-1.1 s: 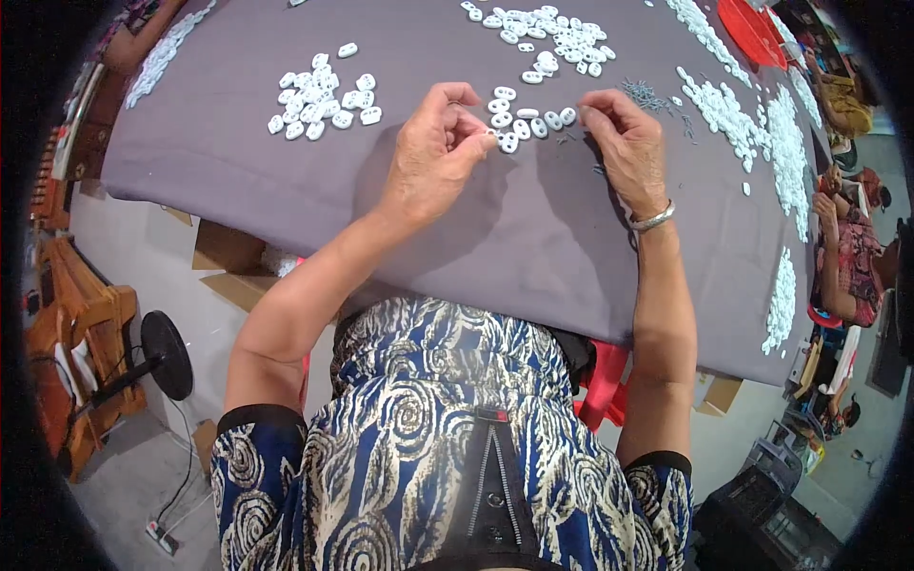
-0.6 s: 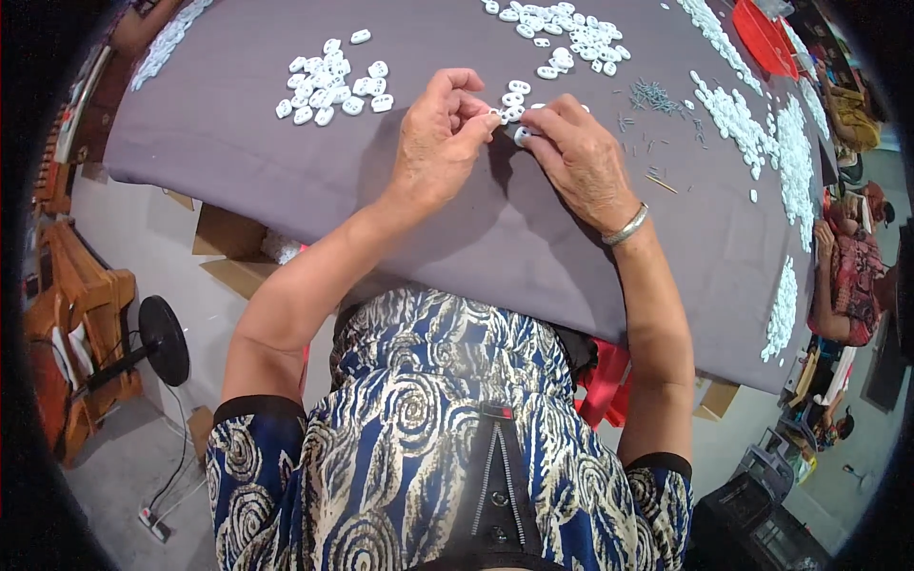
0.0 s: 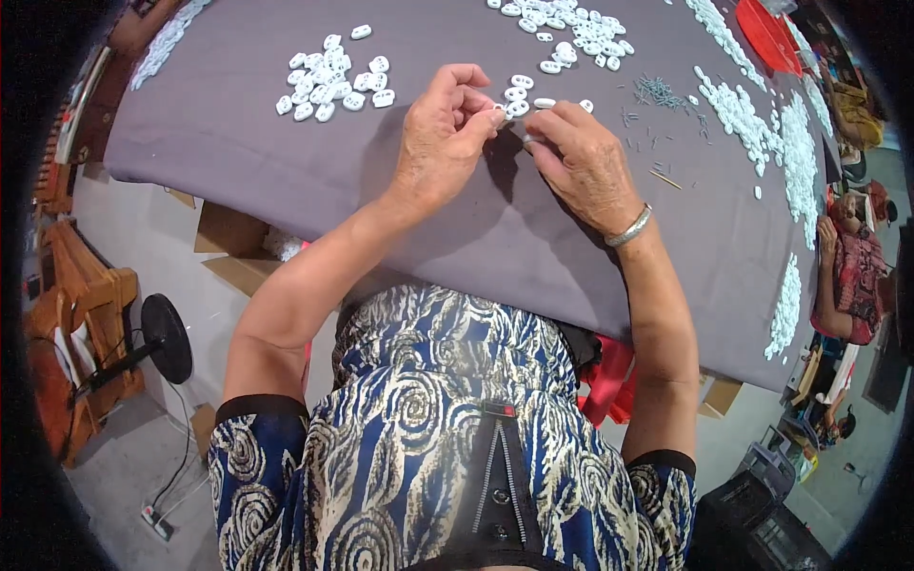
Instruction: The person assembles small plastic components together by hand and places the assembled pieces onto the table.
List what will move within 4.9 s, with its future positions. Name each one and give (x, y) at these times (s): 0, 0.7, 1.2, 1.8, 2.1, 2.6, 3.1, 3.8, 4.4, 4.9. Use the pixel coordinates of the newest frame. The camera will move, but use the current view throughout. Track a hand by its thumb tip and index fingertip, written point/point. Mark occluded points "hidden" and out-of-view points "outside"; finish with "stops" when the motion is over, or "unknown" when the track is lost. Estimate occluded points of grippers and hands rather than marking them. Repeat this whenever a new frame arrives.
white oval two-hole plastic shell: (528, 138) (539, 121) (538, 122) (533, 135) (532, 138) (533, 134) (529, 139) (529, 144) (500, 152) (496, 146)
small white plastic plunger insert: (501, 110) (529, 146) (531, 151) (533, 151) (533, 152) (531, 145) (526, 144) (528, 151) hidden hidden
left hand: (499, 113)/(487, 83) (521, 148)/(518, 115) (523, 150)/(520, 122) (523, 150)/(524, 117) (519, 147)/(521, 112) (519, 142)/(518, 117) (521, 139)/(525, 111) (518, 131)/(529, 114) (481, 95)/(532, 119) (478, 87)/(525, 116)
right hand: (538, 143)/(535, 128) (552, 122)/(546, 123) (550, 126)/(544, 127) (544, 136)/(541, 134) (540, 141)/(539, 134) (528, 152)/(533, 122) (529, 154)/(524, 124) (506, 161)/(532, 146) (491, 164)/(493, 149) (481, 159)/(498, 149)

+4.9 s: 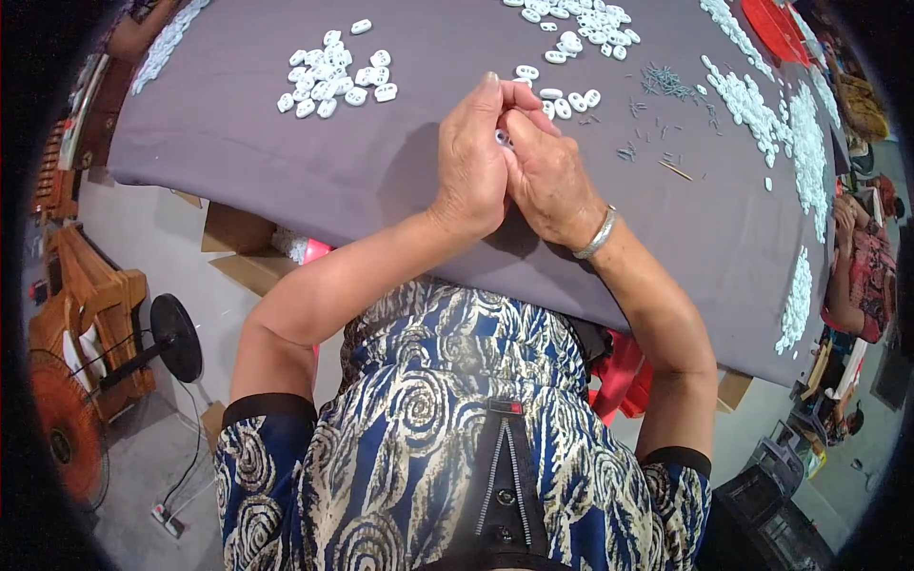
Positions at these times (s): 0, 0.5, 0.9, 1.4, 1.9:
left hand: (483, 79)/(532, 107) (486, 77)/(529, 98) (488, 80)/(526, 99) (482, 71)/(518, 95) (471, 72)/(524, 92)

